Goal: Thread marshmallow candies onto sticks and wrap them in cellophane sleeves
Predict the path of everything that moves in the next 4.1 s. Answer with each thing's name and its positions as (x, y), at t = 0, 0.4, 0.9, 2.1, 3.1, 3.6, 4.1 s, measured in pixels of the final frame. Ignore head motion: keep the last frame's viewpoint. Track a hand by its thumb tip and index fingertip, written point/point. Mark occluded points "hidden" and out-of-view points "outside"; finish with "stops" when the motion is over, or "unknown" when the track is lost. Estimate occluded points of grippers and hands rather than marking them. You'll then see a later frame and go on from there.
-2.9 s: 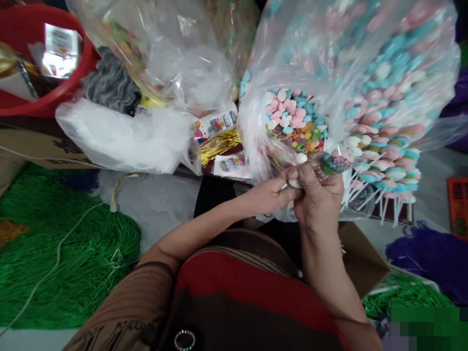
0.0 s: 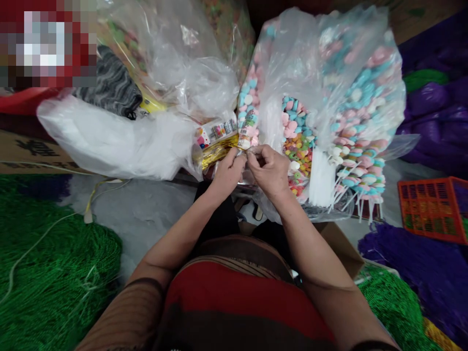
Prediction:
wrapped marshmallow skewer: (247, 130) (250, 130) (282, 157) (301, 167) (314, 182) hidden hidden
gold twist tie: (244, 151) (248, 152) (262, 173) hidden hidden hidden hidden
left hand: (244, 151)/(242, 162) (246, 146)/(245, 160) (260, 168)/(256, 186) unknown
right hand: (249, 152)/(248, 157) (252, 155)/(250, 158) (265, 176)/(260, 168) (290, 162)/(289, 163) (313, 184)/(307, 187) unknown

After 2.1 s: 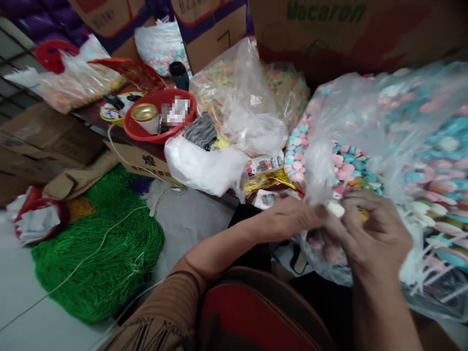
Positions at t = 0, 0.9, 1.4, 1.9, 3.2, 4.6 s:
wrapped marshmallow skewer: (351, 212) (369, 232) hidden hidden hidden hidden
printed cellophane sleeve: (272, 199) (272, 199) (272, 199) (281, 201) (355, 237) (334, 216)
right hand: (338, 204)/(337, 204) (367, 235)/(360, 236) unknown

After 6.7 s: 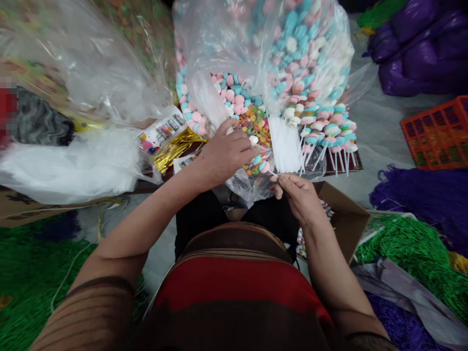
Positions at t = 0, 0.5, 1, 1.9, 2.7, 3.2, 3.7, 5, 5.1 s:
marshmallow skewer: (256, 159) (254, 149) (240, 143) (252, 129) (229, 134) (245, 166) (228, 152) (180, 125) (182, 125)
printed cellophane sleeve: (241, 150) (217, 84) (228, 103) (250, 124) (226, 126) (246, 159) (233, 145) (180, 121) (182, 121)
left hand: (254, 153)/(258, 155) (232, 118)/(243, 90) (244, 106)/(253, 113) (252, 150)/(255, 155) (249, 146)/(252, 156) (237, 193)/(246, 209) (223, 165)/(230, 181) (180, 141)/(183, 154) unknown
right hand: (279, 176)/(273, 186) (270, 176)/(265, 181) (253, 174)/(245, 181) (256, 165)/(250, 176) (244, 172)/(238, 183) (257, 171)/(244, 145) (208, 157)/(216, 140) (187, 144)/(190, 148) (189, 147)/(192, 151)

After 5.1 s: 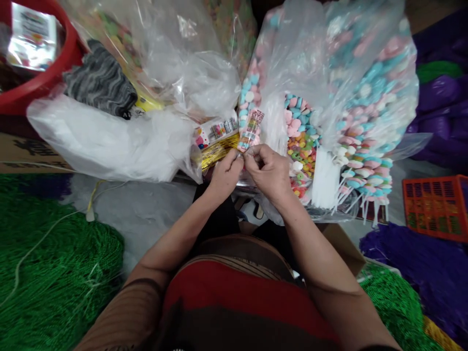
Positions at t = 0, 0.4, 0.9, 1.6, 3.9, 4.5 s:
marshmallow skewer: (246, 131) (253, 134) (283, 164) (305, 149) (289, 224) (308, 237)
printed cellophane sleeve: (248, 127) (255, 130) (288, 160) (310, 145) (287, 226) (308, 237)
gold twist tie: (242, 153) (247, 155) (260, 178) (289, 164) hidden hidden
right hand: (246, 154)/(246, 159) (250, 157)/(249, 162) (261, 180)/(257, 171) (299, 168)/(287, 174) (330, 219)/(307, 215) (326, 222)/(324, 216)

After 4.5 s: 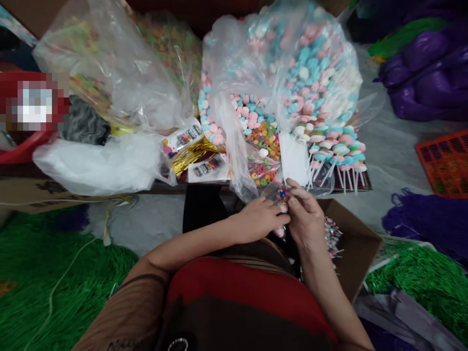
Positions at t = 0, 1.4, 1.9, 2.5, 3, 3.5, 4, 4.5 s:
marshmallow skewer: (280, 216) (277, 190) (341, 233) hidden hidden hidden hidden hidden
printed cellophane sleeve: (280, 216) (277, 188) (340, 233) hidden hidden hidden hidden hidden
printed cellophane sleeve: (208, 169) (208, 169) (208, 169) (209, 161) (256, 176) (265, 179) (258, 171) (253, 165)
left hand: (278, 222)/(282, 218) (274, 176)/(279, 155) (230, 166)/(224, 166) (206, 154)/(205, 158) (251, 180)/(249, 166) (259, 181)/(246, 191) (249, 164)/(237, 177) (242, 158)/(234, 174)
right hand: (287, 198)/(287, 193) (282, 208)/(281, 207) (353, 225)/(356, 227) (350, 211)/(351, 209) (264, 178)/(265, 183) (276, 180)/(273, 189) (314, 159)/(301, 170) (309, 142)/(313, 144)

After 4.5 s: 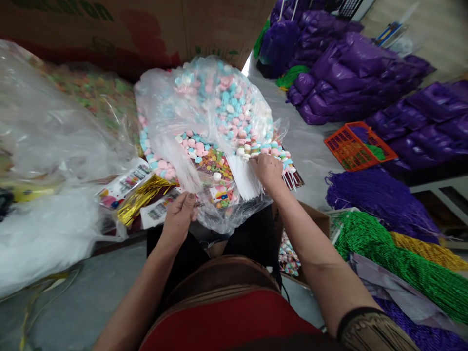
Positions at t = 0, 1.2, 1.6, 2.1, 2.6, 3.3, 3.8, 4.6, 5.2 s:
printed cellophane sleeve: (208, 195) (191, 200) (192, 206) (198, 205) (198, 215) (182, 192) (192, 190) (200, 183) (204, 187)
marshmallow skewer: hidden (234, 196) (236, 201) (233, 204) (224, 209) (201, 195) (203, 196) (208, 185) (209, 188)
left hand: (196, 192)/(193, 207) (180, 192)/(181, 203) (183, 195)/(185, 205) (188, 196)/(187, 208) (189, 205)/(200, 192) (188, 171)/(195, 176) (197, 187)/(203, 182) (222, 208)/(217, 216) (221, 199)/(219, 213)
right hand: (253, 160)/(257, 161) (256, 203)/(253, 205) (256, 206)/(254, 206) (254, 209)/(253, 211) (240, 214)/(242, 216) (222, 216)/(218, 213) (220, 217)/(214, 216) (222, 212)/(223, 221) (218, 218)/(216, 228)

